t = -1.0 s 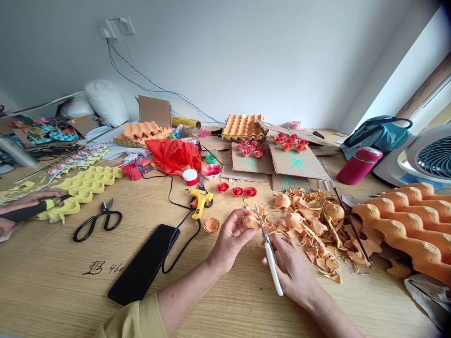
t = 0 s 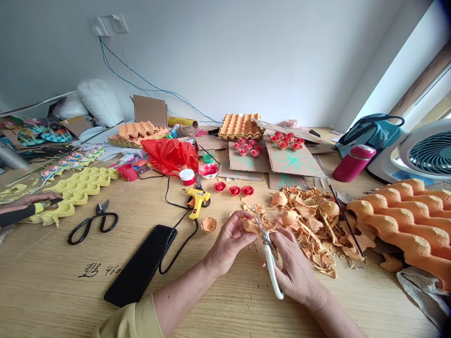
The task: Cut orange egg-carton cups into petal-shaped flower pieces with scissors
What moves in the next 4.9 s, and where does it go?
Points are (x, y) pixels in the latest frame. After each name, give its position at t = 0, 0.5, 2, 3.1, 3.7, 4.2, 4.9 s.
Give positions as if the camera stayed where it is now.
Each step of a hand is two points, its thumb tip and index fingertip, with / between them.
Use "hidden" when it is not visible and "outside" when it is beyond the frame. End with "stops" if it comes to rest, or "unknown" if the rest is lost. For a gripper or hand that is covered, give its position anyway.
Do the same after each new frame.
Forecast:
white-handled scissors: (267, 243) (267, 243) (266, 241) (285, 228) (274, 244) (273, 238) (266, 235)
orange egg-carton cup: (251, 225) (249, 222) (247, 222) (261, 248) (255, 238) (252, 225) (248, 224)
left hand: (258, 235)/(252, 219) (257, 232)/(250, 215) (252, 229)/(250, 212) (266, 250)/(265, 236) (253, 238)/(261, 222) (253, 227)/(249, 222) (251, 223)/(247, 224)
right hand: (264, 257)/(269, 255) (264, 256)/(275, 261) (264, 250)/(277, 260) (268, 244)/(272, 234) (278, 245)/(268, 264) (269, 244)/(273, 254) (270, 246)/(270, 242)

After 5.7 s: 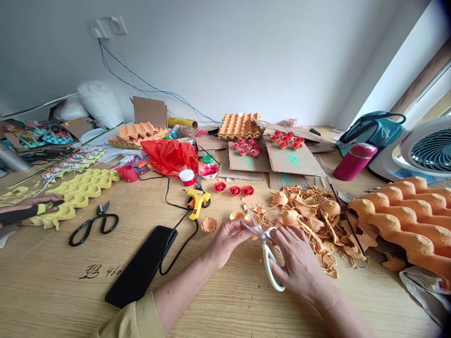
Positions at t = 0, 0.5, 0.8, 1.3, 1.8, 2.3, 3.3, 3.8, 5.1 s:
white-handled scissors: (264, 240) (266, 242) (266, 243) (266, 244) (266, 245) (265, 245) (278, 236) (267, 244) (268, 245)
orange egg-carton cup: (250, 228) (250, 230) (250, 231) (247, 231) (245, 232) (245, 234) (253, 241) (247, 232) (248, 232)
left hand: (254, 231)/(257, 229) (255, 232)/(258, 230) (255, 232)/(259, 231) (258, 234)/(258, 236) (258, 236)/(255, 235) (249, 238)/(253, 238) (258, 239)/(254, 238) (254, 231)/(252, 232) (254, 233)/(253, 233)
right hand: (265, 253)/(270, 247) (265, 257)/(274, 254) (265, 256)/(276, 258) (265, 257)/(272, 253) (265, 259)/(273, 256) (266, 260)/(270, 253) (273, 246)/(276, 250) (269, 259)/(276, 258) (266, 257)/(280, 262)

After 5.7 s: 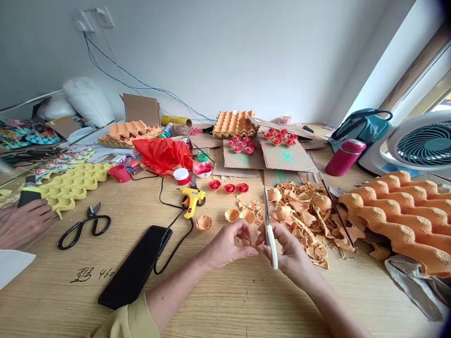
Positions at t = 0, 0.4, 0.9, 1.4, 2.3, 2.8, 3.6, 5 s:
white-handled scissors: (269, 228) (276, 223) (278, 223) (273, 225) (256, 236) (258, 238) stops
orange egg-carton cup: (252, 244) (253, 242) (252, 231) (246, 223) (238, 217) (240, 221) (242, 222) (239, 217)
left hand: (261, 253)/(248, 240) (262, 259)/(260, 229) (259, 243)/(254, 220) (250, 230)/(245, 213) (242, 223)/(238, 208) (245, 228)/(241, 216) (248, 231)/(243, 213) (244, 226)/(238, 206)
right hand: (257, 247)/(260, 240) (262, 242)/(264, 232) (261, 237)/(265, 230) (262, 238)/(265, 239) (255, 250)/(264, 254) (256, 250)/(265, 255) (258, 254)/(264, 256) (259, 252)/(270, 258)

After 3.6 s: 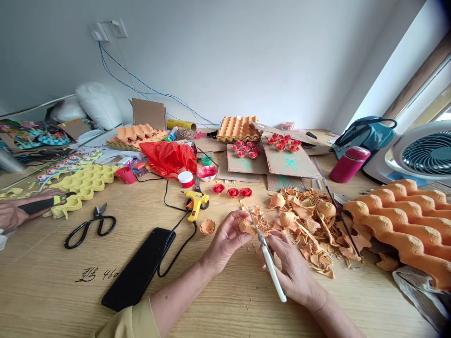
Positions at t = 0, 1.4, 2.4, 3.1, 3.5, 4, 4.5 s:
white-handled scissors: (264, 245) (263, 245) (284, 228) (284, 229) (285, 227) (295, 222) (285, 224)
orange egg-carton cup: (247, 226) (244, 221) (260, 240) (259, 241) (258, 241) (259, 233) (258, 242)
left hand: (253, 236)/(248, 218) (249, 230)/(243, 210) (266, 251)/(259, 233) (259, 241)/(263, 240) (264, 249)/(261, 238) (258, 244)/(257, 245) (261, 248)/(265, 235)
right hand: (262, 259)/(269, 262) (263, 258)/(274, 264) (266, 245)/(269, 237) (267, 246)/(270, 235) (266, 244)/(271, 233) (274, 236)/(277, 228) (267, 243)/(271, 229)

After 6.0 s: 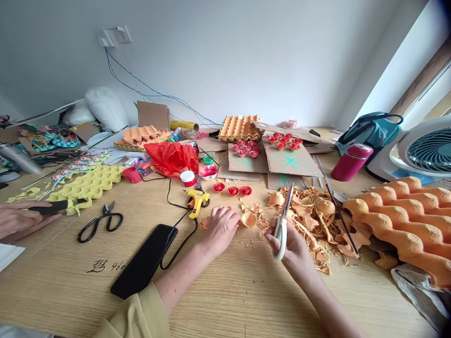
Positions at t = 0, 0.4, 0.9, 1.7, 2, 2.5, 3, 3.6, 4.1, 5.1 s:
white-handled scissors: (283, 222) (285, 222) (281, 222) (271, 241) (280, 230) (267, 240) (266, 241) (266, 241) (265, 242) (266, 246)
orange egg-carton cup: hidden (237, 222) (246, 219) (245, 237) (255, 243) (249, 230) (247, 230) (248, 231) stops
left hand: (237, 225)/(241, 225) (240, 232)/(243, 222) (246, 220)/(245, 216) (242, 233)/(240, 234) (254, 243)/(250, 245) (251, 229)/(248, 232) (250, 226)/(248, 228) (254, 230)/(254, 232) (256, 233)/(256, 235) (256, 234)/(256, 235)
right hand: (266, 236)/(268, 227) (268, 237)/(269, 229) (268, 236)/(270, 233) (274, 243)/(269, 265) (278, 234)/(274, 251) (269, 250)/(277, 255) (270, 248)/(273, 248) (269, 250)/(272, 247) (267, 255)/(270, 248) (265, 258)/(272, 255)

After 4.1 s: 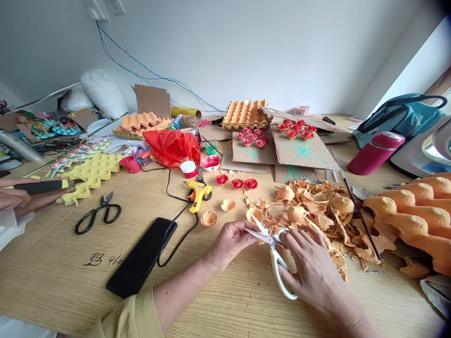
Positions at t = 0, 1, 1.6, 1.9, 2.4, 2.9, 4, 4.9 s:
white-handled scissors: (273, 243) (274, 248) (278, 241) (291, 236) (290, 234) (280, 242) (274, 247) (287, 235)
orange egg-carton cup: (254, 235) (254, 237) (258, 236) (265, 250) (265, 257) (258, 235) (252, 236) (260, 245)
left hand: (264, 235)/(263, 236) (264, 237)/(263, 237) (261, 238)/(258, 233) (265, 252)/(259, 250) (269, 254)/(262, 253) (262, 239)/(255, 236) (261, 240)/(259, 237) (261, 243)/(260, 243)
right hand: (275, 258)/(279, 251) (273, 262)/(281, 259) (277, 252)/(293, 263) (280, 251)/(280, 245) (272, 253)/(276, 245) (279, 256)/(288, 261) (276, 259)/(285, 262) (279, 253)/(283, 254)

